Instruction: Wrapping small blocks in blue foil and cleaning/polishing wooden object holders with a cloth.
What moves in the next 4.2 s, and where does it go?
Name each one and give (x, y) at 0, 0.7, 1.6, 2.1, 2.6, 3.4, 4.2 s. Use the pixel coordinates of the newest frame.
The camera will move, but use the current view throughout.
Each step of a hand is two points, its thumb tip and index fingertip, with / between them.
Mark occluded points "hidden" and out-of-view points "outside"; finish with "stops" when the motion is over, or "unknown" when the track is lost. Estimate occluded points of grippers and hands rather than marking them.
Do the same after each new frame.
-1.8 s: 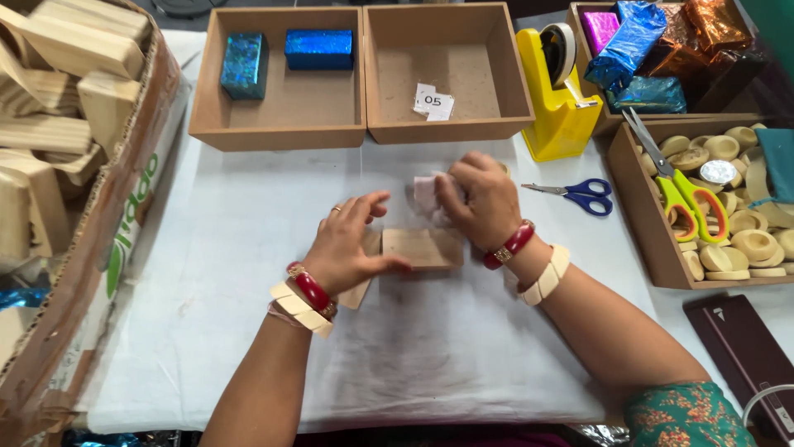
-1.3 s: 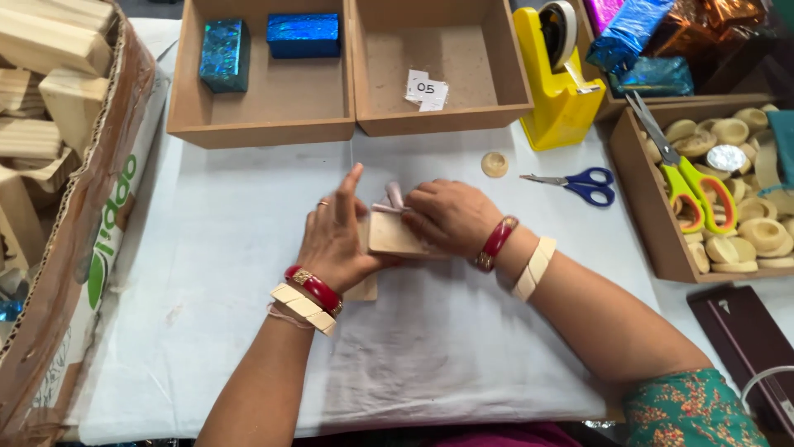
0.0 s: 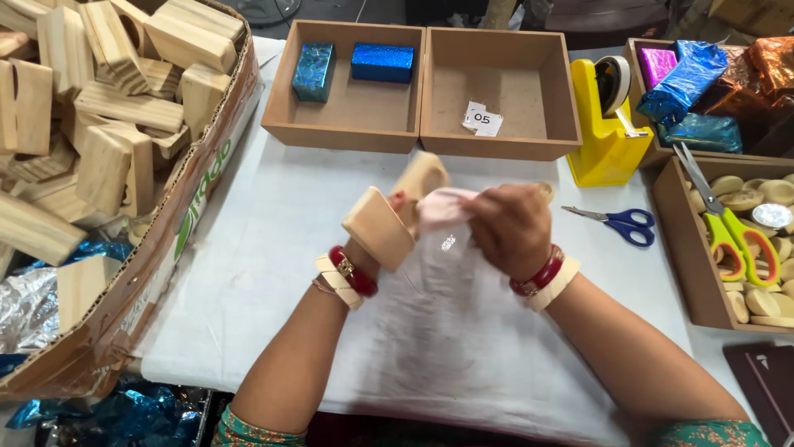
pale pink cloth: (449, 209) (504, 263) (505, 253) (519, 225) (483, 305) (535, 204) (511, 264)
wooden holder with swivel lid: (397, 211) (447, 241) (446, 240) (439, 262) (470, 228) (434, 266) (423, 240)
left hand: (396, 200)/(408, 203) (436, 248)/(448, 191) (441, 232)/(446, 178) (435, 223)/(458, 223) (462, 259)/(459, 196) (436, 222)/(463, 242) (405, 218)/(430, 195)
right hand: (475, 207)/(475, 194) (469, 227)/(461, 216) (485, 221)/(476, 222) (455, 247)/(451, 244) (481, 235)/(474, 240) (493, 237)/(487, 240) (511, 230)/(494, 237)

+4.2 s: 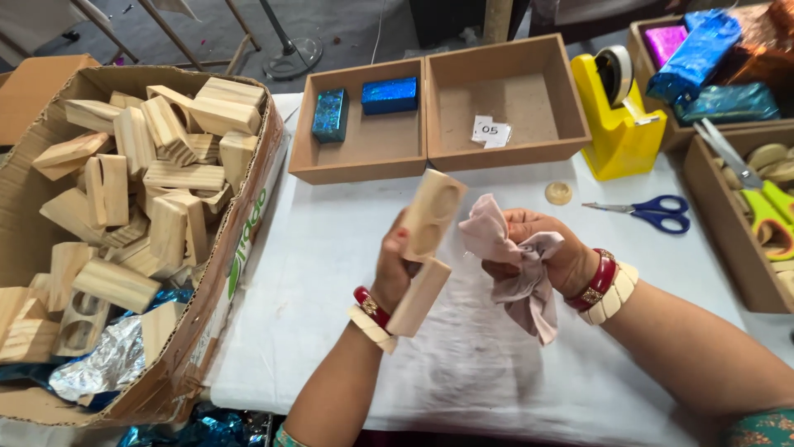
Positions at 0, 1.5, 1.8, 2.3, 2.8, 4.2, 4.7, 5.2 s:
pale pink cloth: (515, 261) (572, 248) (572, 248) (553, 255) (476, 243) (472, 250) (507, 274) (498, 276)
wooden holder with swivel lid: (427, 248) (443, 231) (413, 215) (407, 225) stops
small wooden disc: (558, 192) hidden (541, 186) (456, 243) (444, 235) (439, 252) (455, 235) (451, 236)
left hand: (405, 231)/(429, 207) (448, 263)/(433, 220) (432, 244)/(428, 207) (439, 225)/(465, 225) (428, 224)/(452, 209) (435, 237)/(457, 239) (461, 243)/(453, 210) (457, 250)/(450, 223)
right hand: (506, 229)/(491, 238) (483, 212)/(486, 192) (530, 201)/(531, 178) (535, 269)/(507, 226) (469, 236)/(464, 220) (485, 251)/(470, 246) (479, 242)/(468, 244) (475, 240)/(460, 224)

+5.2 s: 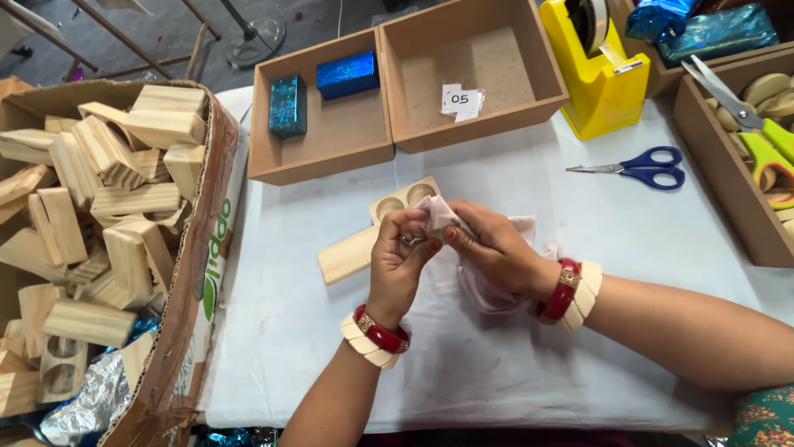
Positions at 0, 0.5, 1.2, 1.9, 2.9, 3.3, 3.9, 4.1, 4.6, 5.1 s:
pale pink cloth: (484, 261) (499, 279) (499, 269) (492, 282) (480, 272) (405, 238) (428, 250) (436, 255) (457, 266) (442, 243)
small wooden disc: (428, 226) (438, 236) (436, 242) (389, 213) (380, 207) stops
small wooden disc: hidden hidden hidden hidden hidden hidden hidden (785, 153) (404, 226) (427, 240)
left hand: (436, 241)/(425, 213) (446, 247)/(440, 217) (444, 255)/(443, 223) (403, 224)/(387, 199) (449, 209)/(440, 190) (733, 158)/(748, 153) outside (745, 188)/outside (378, 201)/(401, 210) (420, 219)/(432, 230)
right hand: (451, 230)/(436, 212) (450, 236)/(461, 239) (469, 244)/(446, 242) (462, 257)/(446, 254) (442, 252)/(433, 241) (467, 235)/(459, 222) (463, 232)/(456, 216) (442, 238)/(436, 223) (436, 233)/(423, 218) (441, 241)/(424, 236)

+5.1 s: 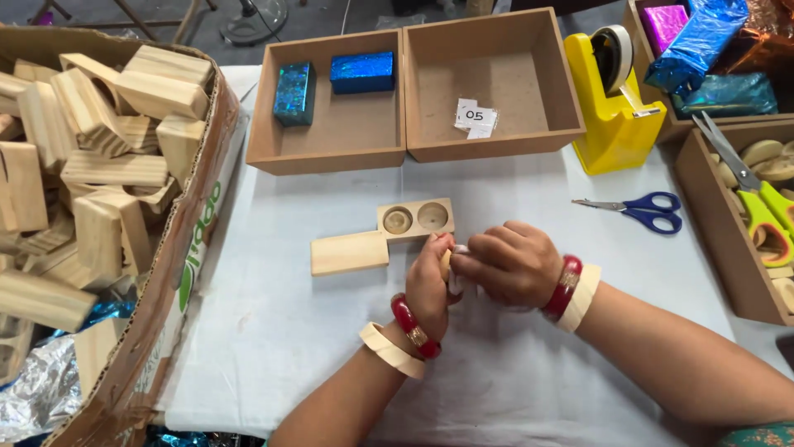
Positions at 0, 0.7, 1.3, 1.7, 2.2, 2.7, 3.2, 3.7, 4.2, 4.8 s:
pale pink cloth: (462, 267) (449, 296) (484, 310) (486, 305) (449, 286) (482, 314) (447, 295) (449, 270) (447, 287) (499, 274)
left hand: (441, 238)/(453, 252) (384, 238)/(443, 242) (389, 233)/(435, 232) (424, 233)/(447, 241) (404, 226)/(466, 221) (409, 222)/(452, 228) (414, 221)/(453, 234) (414, 221)/(459, 229) (419, 219)/(464, 230) (423, 225)/(457, 223)
right hand: (469, 267)/(454, 261) (465, 291)/(440, 275) (465, 274)/(451, 248) (472, 262)/(460, 240) (458, 296)/(439, 277) (456, 278)/(448, 257) (455, 299)/(433, 287) (456, 282)/(442, 261) (462, 290)/(438, 281) (489, 236)/(469, 224)

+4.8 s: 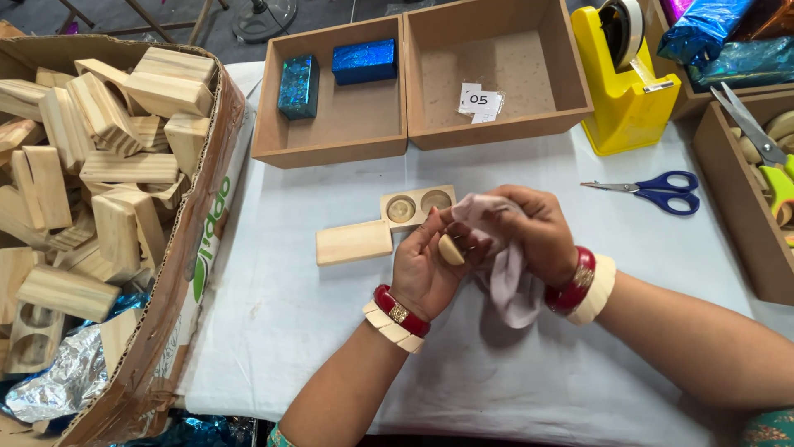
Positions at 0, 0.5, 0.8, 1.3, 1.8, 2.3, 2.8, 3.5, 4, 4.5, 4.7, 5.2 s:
pale pink cloth: (506, 258) (499, 270) (506, 270) (507, 281) (509, 267) (513, 259) (549, 240) (591, 186) (591, 186) (561, 225) (525, 207) (448, 262)
wooden holder with swivel lid: (388, 222) (388, 222) (388, 222) (388, 222) (388, 222) (388, 222) (388, 222) (405, 228) (421, 230) (415, 232) (420, 235) (402, 244)
small wooden disc: (450, 250) (458, 226) (461, 223) (464, 218) (444, 207) (442, 205) (437, 218) (437, 218) (437, 218) hidden hidden hidden
left hand: (429, 212)/(462, 208) (445, 218)/(461, 190) (469, 233)/(471, 195) (473, 230)/(462, 196) (455, 217)/(438, 189) (436, 213)/(434, 191) (351, 187)/(335, 171) (417, 243)/(361, 204) (438, 267)/(410, 167) (431, 264)/(406, 172) (439, 255)/(411, 169) (448, 237)/(406, 166)
right hand: (494, 221)/(474, 209) (480, 227)/(466, 205) (486, 237)/(470, 215) (484, 226)/(471, 213) (511, 179)/(504, 178) (509, 178)/(501, 174) (549, 154)/(551, 151) (448, 241)/(448, 198) (460, 239)/(452, 187) (560, 170)/(583, 135) (545, 157)/(543, 141) (441, 249)/(434, 207)

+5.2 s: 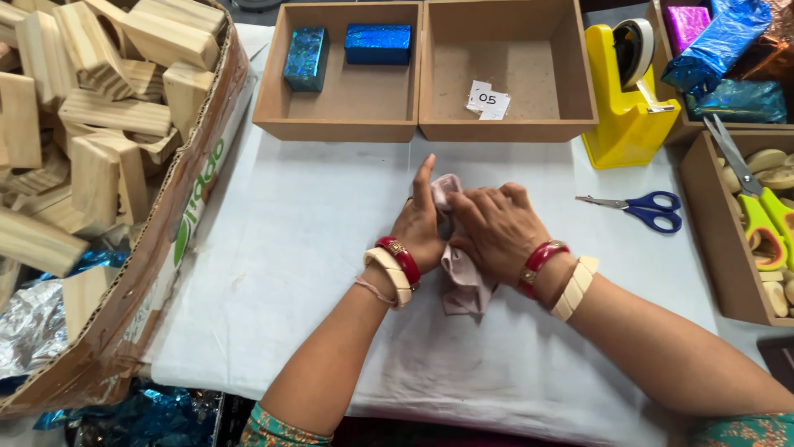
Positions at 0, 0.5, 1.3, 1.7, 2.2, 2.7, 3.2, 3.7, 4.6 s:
pale pink cloth: (462, 255) (533, 228) (539, 210) (466, 228) (534, 171) (494, 212) (457, 227) (475, 222) (519, 199)
wooden holder with swivel lid: (444, 226) (485, 220) (485, 216) (451, 228) (489, 216) (481, 220) hidden hidden (490, 209)
left hand: (456, 232)/(428, 155) (466, 253)/(441, 170) (466, 254)/(442, 173) (465, 247)/(441, 169) (464, 253)/(443, 175) (466, 252)/(442, 172) (465, 251)/(440, 172) (462, 251)/(448, 179) (472, 238)/(456, 195)
right hand: (454, 242)/(453, 198) (526, 196)/(530, 180) (536, 227)/(517, 178) (472, 256)/(449, 206) (532, 193)/(524, 166) (503, 221)/(485, 189) (467, 250)/(448, 210) (480, 236)/(468, 197) (512, 195)/(510, 178)

